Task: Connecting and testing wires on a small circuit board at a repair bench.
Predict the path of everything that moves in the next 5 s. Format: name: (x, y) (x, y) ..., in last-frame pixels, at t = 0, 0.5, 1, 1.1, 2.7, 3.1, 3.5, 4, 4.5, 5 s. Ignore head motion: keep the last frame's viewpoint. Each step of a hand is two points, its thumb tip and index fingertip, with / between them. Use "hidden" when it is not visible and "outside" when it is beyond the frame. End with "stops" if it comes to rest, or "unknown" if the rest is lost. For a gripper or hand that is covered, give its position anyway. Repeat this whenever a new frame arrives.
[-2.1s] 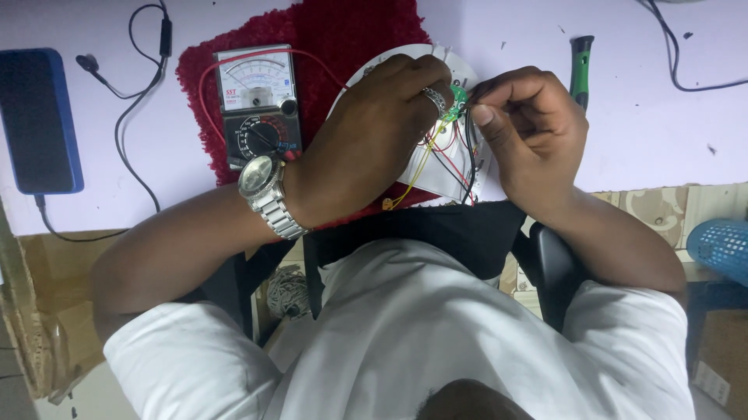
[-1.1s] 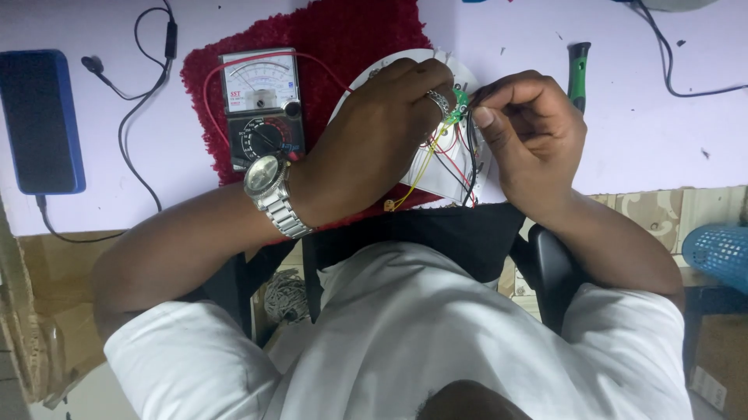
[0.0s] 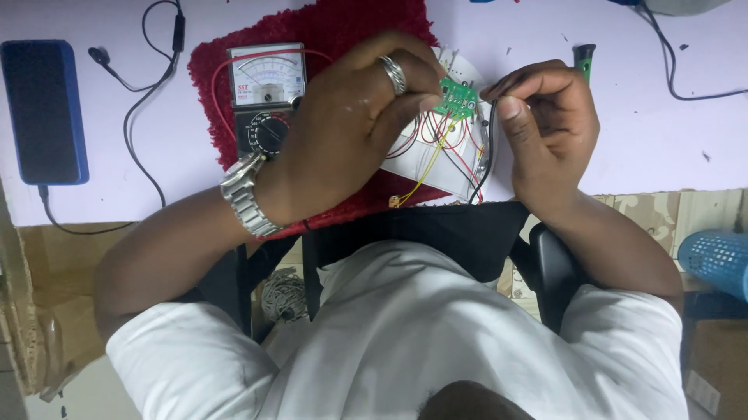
small green circuit board: (457, 98) (457, 98) (457, 98) (457, 98) hidden hidden hidden (465, 97) (447, 90) (444, 90)
red multimeter test lead: (286, 50) (178, 79) (159, 85) (164, 83) hidden hidden hidden (288, 53) (270, 34) (254, 26)
black multimeter test lead: (489, 157) (490, 158) (471, 228) (439, 250) hidden hidden (521, 159) (494, 155) (503, 152) (473, 151)
left hand: (431, 94)/(433, 94) (344, 82)/(343, 89) (351, 56)/(350, 69) (360, 57)/(360, 68) unknown
right hand: (508, 97)/(519, 95) (505, 100)/(519, 96) (491, 222)/(495, 218) (461, 261)/(447, 259) unknown

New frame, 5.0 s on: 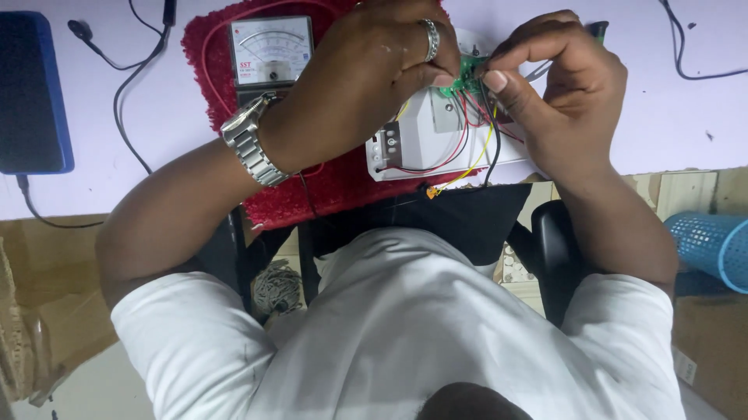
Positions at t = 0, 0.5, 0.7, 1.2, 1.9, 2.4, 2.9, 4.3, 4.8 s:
small green circuit board: (464, 75) (457, 78) (457, 78) (457, 80) (457, 80) (457, 81) (456, 81) (456, 88) (456, 87)
red multimeter test lead: (275, 3) (218, 22) (218, 24) (215, 27) (209, 34) (207, 34) (205, 36) hidden hidden
right hand: (488, 67)/(505, 65) (476, 68)/(487, 62) (475, 68)/(487, 63) (475, 68)/(486, 64) stops

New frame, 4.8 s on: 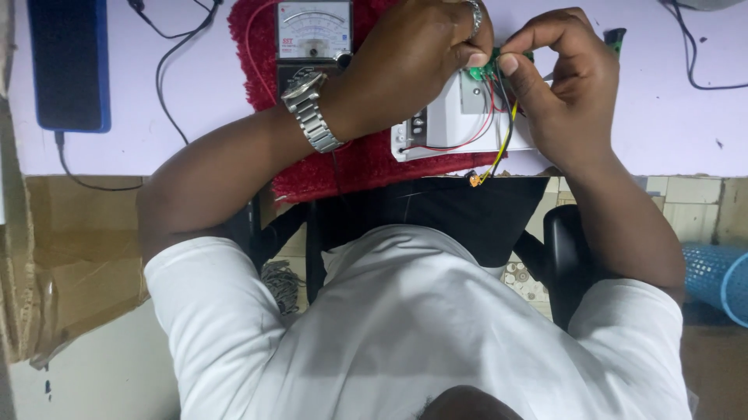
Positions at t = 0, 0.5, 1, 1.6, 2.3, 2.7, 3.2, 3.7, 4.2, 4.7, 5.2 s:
small green circuit board: (490, 65) (493, 65) (494, 63) (493, 62) (492, 54) (494, 55) (498, 51) (497, 56) (498, 51) (505, 46) (531, 34)
black multimeter test lead: (511, 123) (516, 114) (514, 108) (513, 107) (510, 117) (512, 118) (511, 118) (513, 121) (513, 119) (519, 114) (528, 102)
left hand: (489, 51)/(476, 66) (472, 52)/(494, 60) (471, 58)/(489, 62) (465, 61)/(489, 64) (454, 63)/(483, 63) (456, 59)/(485, 59) (473, 54)/(484, 61) (470, 57)/(486, 62) (469, 43)/(479, 62) (493, 28)/(496, 46) outside
right hand: (504, 49)/(514, 51) (511, 41)/(522, 36) (508, 45)/(518, 39) (507, 46)/(516, 41) (508, 48)/(513, 48) (510, 48)/(512, 45) (511, 51)/(515, 43) (511, 52)/(514, 46) (512, 49)/(515, 45) (524, 45)/(531, 42) (543, 17)/(542, 30)

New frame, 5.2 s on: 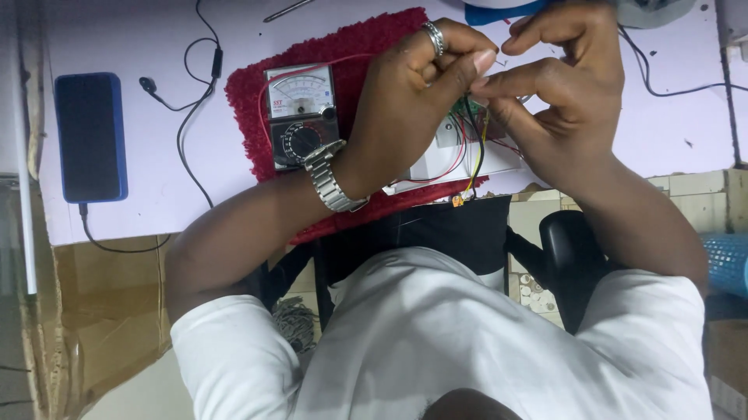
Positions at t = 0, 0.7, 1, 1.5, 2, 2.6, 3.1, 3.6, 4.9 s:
small green circuit board: (471, 105) (471, 105) (471, 105) (471, 105) (471, 105) (471, 105) (471, 105) (471, 105) (450, 87)
red multimeter test lead: (339, 60) (345, 66) (352, 68) (384, 73) (384, 71) (364, 84) (317, 199) (317, 194) (355, 47)
black multimeter test lead: (480, 146) (393, 183) (391, 183) (414, 179) (420, 179) (348, 210) (316, 224) (306, 208) (401, 190)
left hand: (486, 58)/(493, 59) (479, 87)/(464, 45) (445, 81)/(433, 76) (411, 136)/(422, 119) (420, 152)/(430, 141) (436, 131)/(442, 70) (430, 252)/(436, 232) (465, 222)/(461, 210) (443, 88)/(441, 99)
right hand: (479, 77)/(480, 87) (468, 89)/(489, 68) (498, 64)/(489, 59) (513, 73)/(519, 75) (501, 76)/(513, 78) (483, 115)/(497, 113) (491, 107)/(483, 123) (474, 99)/(492, 116) (458, 95)/(468, 90)

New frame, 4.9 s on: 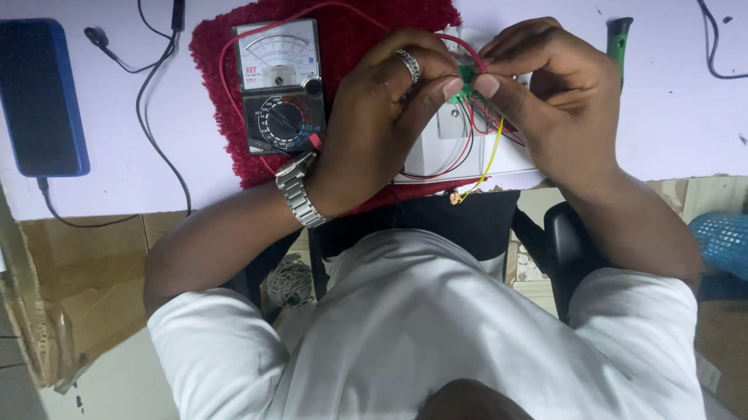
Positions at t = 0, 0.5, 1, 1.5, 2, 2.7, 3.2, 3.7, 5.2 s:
red multimeter test lead: (345, 6) (370, 24) (372, 23) (377, 22) (377, 19) (372, 21) (371, 23) (297, 34) (260, 40)
black multimeter test lead: (395, 201) (387, 210) (386, 210) (388, 211) (391, 208) (393, 203) (393, 204) (393, 223) (491, 146)
left hand: (457, 76)/(453, 87) (448, 81)/(452, 89) (447, 80)/(453, 86) (448, 81)/(453, 85) (452, 80)/(455, 81) (461, 79)/(460, 88) (461, 82)/(463, 85) (467, 116)/(477, 111) (434, 87)/(449, 70)
right hand: (475, 78)/(489, 72) (467, 85)/(483, 84) (464, 84)/(480, 87) (464, 80)/(482, 87) (485, 67)/(499, 68) (474, 77)/(489, 78) (473, 80)/(488, 82) (494, 83)/(495, 83) (521, 77)/(538, 52)

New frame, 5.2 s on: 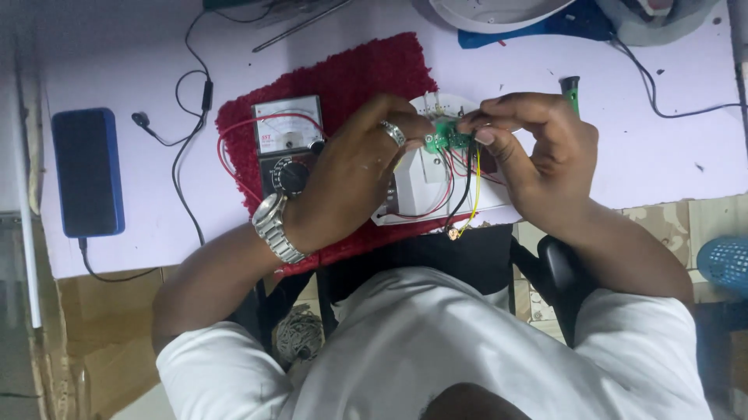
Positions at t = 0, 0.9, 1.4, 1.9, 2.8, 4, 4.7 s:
small green circuit board: (449, 135) (440, 134) (437, 134) (436, 134) (432, 133) (426, 128) (452, 142)
red multimeter test lead: (275, 115) (277, 108) (274, 107) (268, 108) (268, 109) (247, 112) (258, 133)
black multimeter test lead: (467, 184) (456, 182) (453, 183) (452, 182) (449, 184) (451, 179) (461, 202)
left hand: (416, 141)/(426, 127) (410, 150)/(426, 144) (405, 145)/(422, 148) (401, 147)/(423, 146) (400, 152)/(425, 145) (412, 143)/(423, 138) (429, 161)/(441, 133)
right hand: (483, 129)/(494, 110) (462, 139)/(462, 134) (457, 139)/(456, 135) (457, 136)/(456, 134) (450, 141)/(449, 138) (450, 132)/(455, 133) (481, 154)/(475, 155)

